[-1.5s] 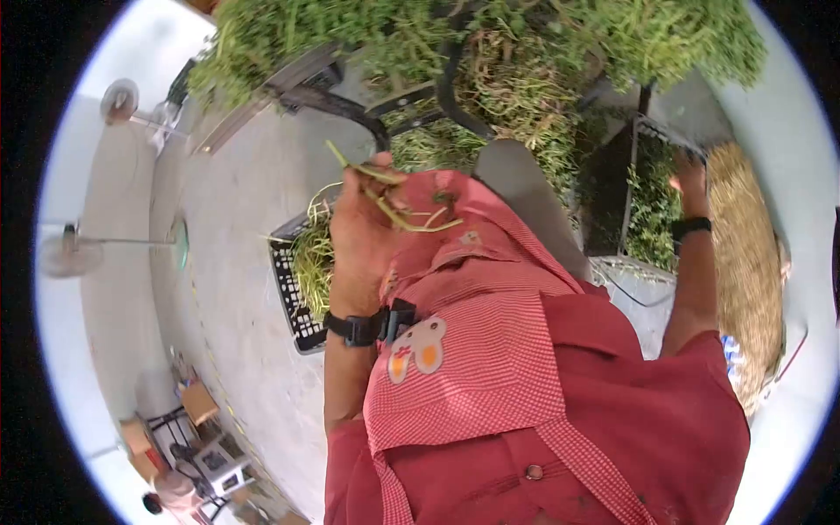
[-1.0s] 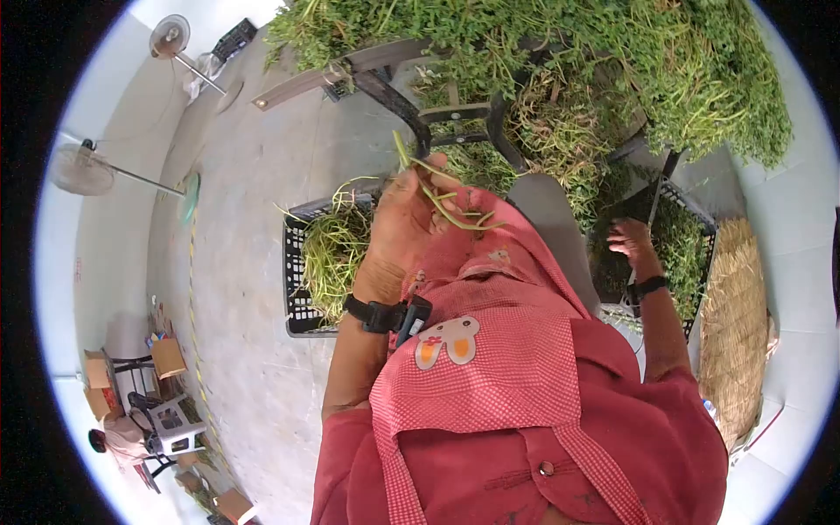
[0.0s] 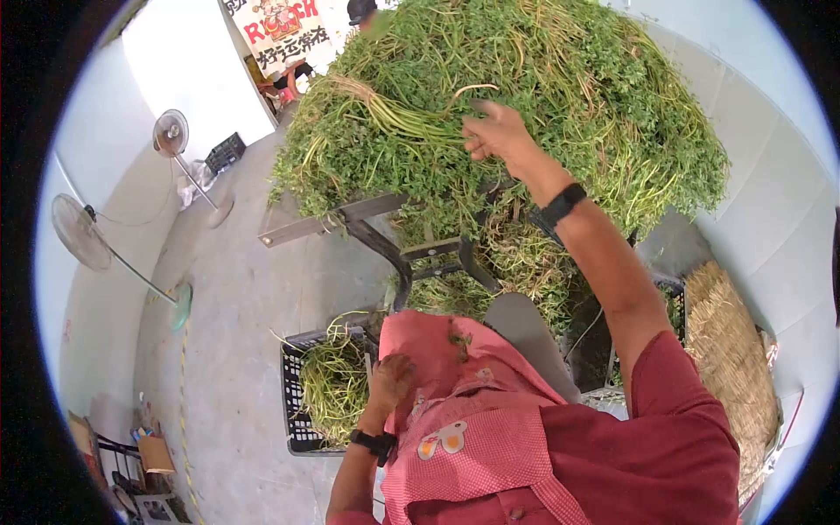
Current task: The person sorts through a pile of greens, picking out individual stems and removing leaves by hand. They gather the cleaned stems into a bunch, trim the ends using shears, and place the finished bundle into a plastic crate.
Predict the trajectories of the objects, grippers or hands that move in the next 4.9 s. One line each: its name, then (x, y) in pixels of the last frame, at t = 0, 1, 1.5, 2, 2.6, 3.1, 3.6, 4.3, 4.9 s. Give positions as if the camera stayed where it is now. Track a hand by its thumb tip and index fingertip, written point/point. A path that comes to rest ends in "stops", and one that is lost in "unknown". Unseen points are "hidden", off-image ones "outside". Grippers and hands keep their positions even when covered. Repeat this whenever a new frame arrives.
leafy green stalk: (449, 110) (519, 108) (564, 161) (511, 285) (474, 327) (476, 343) (464, 347) (484, 322) (395, 351)
left hand: (413, 374)/(411, 365) (427, 324)/(426, 312) (426, 331)/(428, 321) (416, 308)/(419, 301) (459, 306)/(465, 298) (461, 319)/(471, 320) (446, 320)/(449, 328) (473, 344)/(478, 336) (349, 297)/(362, 289)
right hand: (464, 118)/(469, 113) (585, 86)/(563, 83) (631, 98)/(607, 98) (515, 191)/(495, 215) (465, 246)/(450, 258) (459, 258)/(443, 277) (448, 272)/(442, 286) (497, 231)/(482, 240) (503, 277)/(500, 252)

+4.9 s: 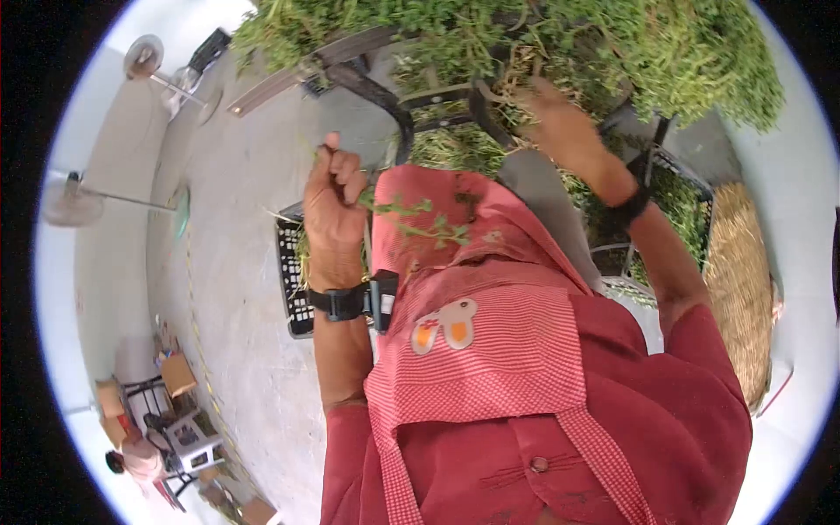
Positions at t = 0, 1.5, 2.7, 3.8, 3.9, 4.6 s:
leafy green stalk: (383, 213) (431, 204) (447, 216) (451, 205) (451, 204) (458, 200)
left hand: (319, 149)/(335, 137) (405, 152)/(436, 158) (404, 160)/(434, 159) (403, 159)/(434, 167) (404, 159)/(438, 168) (410, 163)/(439, 175)
right hand: (524, 124)/(520, 94) (470, 188)/(481, 182) (479, 221)/(491, 232) (480, 198)/(466, 193) (468, 207)/(460, 205) (469, 204)/(464, 207)

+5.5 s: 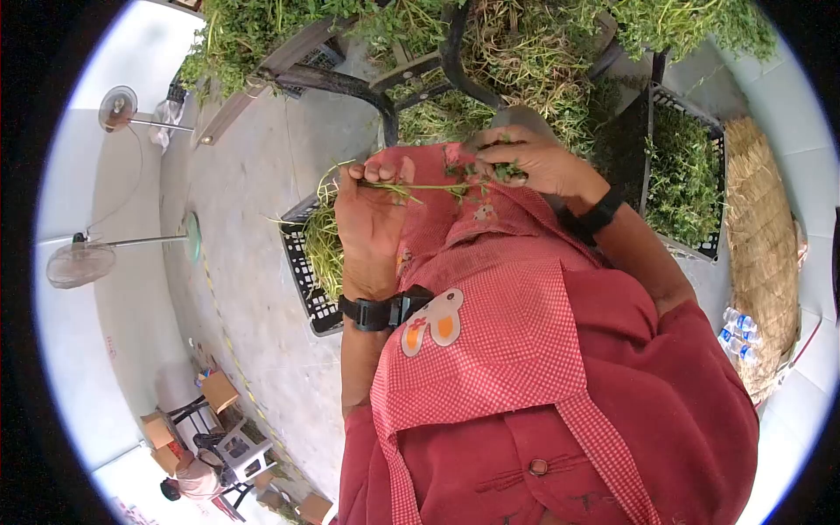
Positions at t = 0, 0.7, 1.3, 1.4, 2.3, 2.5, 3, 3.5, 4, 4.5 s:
leafy green stalk: (423, 188) (425, 180) (430, 193) (431, 195) (424, 191) (423, 190) (386, 172) (344, 207) (305, 240) hidden
handful of plucked leaves: hidden hidden hidden hidden hidden hidden (479, 147) (450, 170) (455, 151) (529, 122)
left hand: (344, 167)/(358, 178) (351, 163)/(373, 168) (373, 160)/(390, 162) (370, 161)/(387, 163) (357, 159)/(385, 167) (357, 160)/(385, 165) (353, 154)/(386, 158) (304, 201)/(330, 194) (281, 244)/(297, 231) (278, 250)/(293, 243)
right hand: (487, 174)/(471, 154) (467, 193)/(455, 182) (468, 169)/(466, 178) (469, 196)/(464, 202) (477, 179)/(470, 193) (473, 189)/(471, 205) (460, 161)/(456, 166) (463, 184)/(443, 162) (451, 162)/(456, 160) (508, 92)/(512, 106)

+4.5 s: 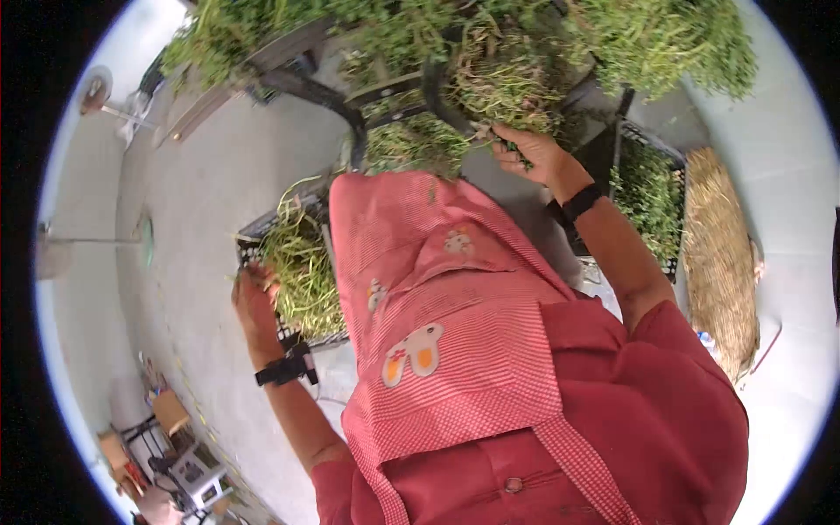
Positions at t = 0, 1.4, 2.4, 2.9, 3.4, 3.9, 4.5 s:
left hand: (242, 268)/(257, 262) (386, 254)/(341, 219) (391, 252)/(346, 216) (359, 199)/(326, 168) outside outside outside
right hand: (497, 121)/(500, 135) outside unknown

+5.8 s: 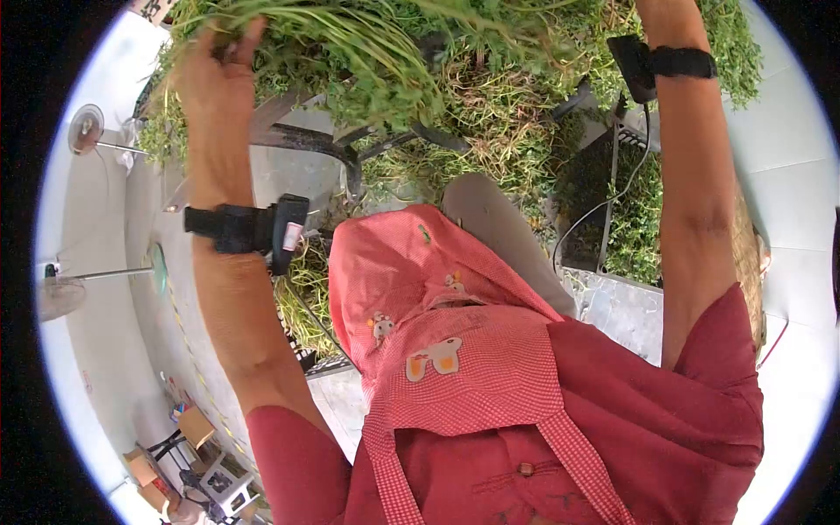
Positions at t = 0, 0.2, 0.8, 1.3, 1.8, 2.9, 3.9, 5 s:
bunch of long-stemmed greens: (315, 29) (264, 28) (254, 5) (242, 13) (242, 101) (184, 124) stops
branching green stalk: (577, 29) (604, 5) (657, 55) (456, 19) (532, 165) (451, 313) (375, 265) (402, 275)
left hand: (193, 26)/(200, 12) (182, 50)/(180, 42) (205, 30)/(178, 33) (217, 49)/(206, 40) (217, 128)/(229, 109) (399, 295)/(412, 269) (226, 286)/(233, 282) (305, 270)/(330, 253)
right hand: outside outside (668, 4)/outside outside (580, 12)/outside (426, 248)/(417, 257) (401, 221)/(394, 235) (447, 171)/(436, 176)

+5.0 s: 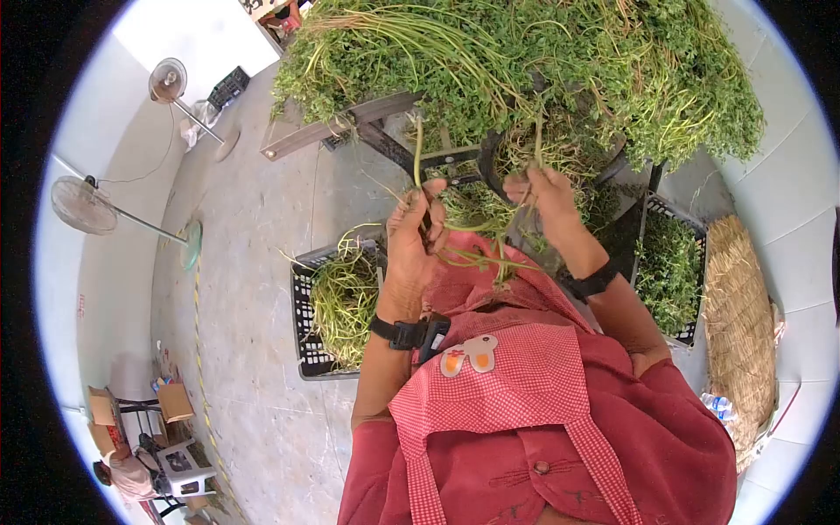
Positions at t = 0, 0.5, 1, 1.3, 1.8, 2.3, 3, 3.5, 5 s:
branching green stalk: (483, 228) (491, 241) (494, 279) (490, 256) (493, 259) (493, 254) (485, 240) (486, 226) (493, 242)
left hand: (418, 192)/(440, 187) (475, 204)/(493, 207) (465, 224)/(469, 230) (445, 207)/(456, 209) (451, 216)/(459, 211) (460, 221)/(467, 208) (463, 215)/(480, 213) (481, 227)/(497, 227) (501, 253)/(498, 253)
right hand: (527, 162)/(517, 169) (479, 172)/(473, 181) (473, 226)/(478, 210) (487, 214)/(484, 217) (486, 221)/(485, 217) (495, 203)/(486, 209) (490, 178)/(491, 189) (498, 176)/(501, 186) (554, 151)/(562, 161)

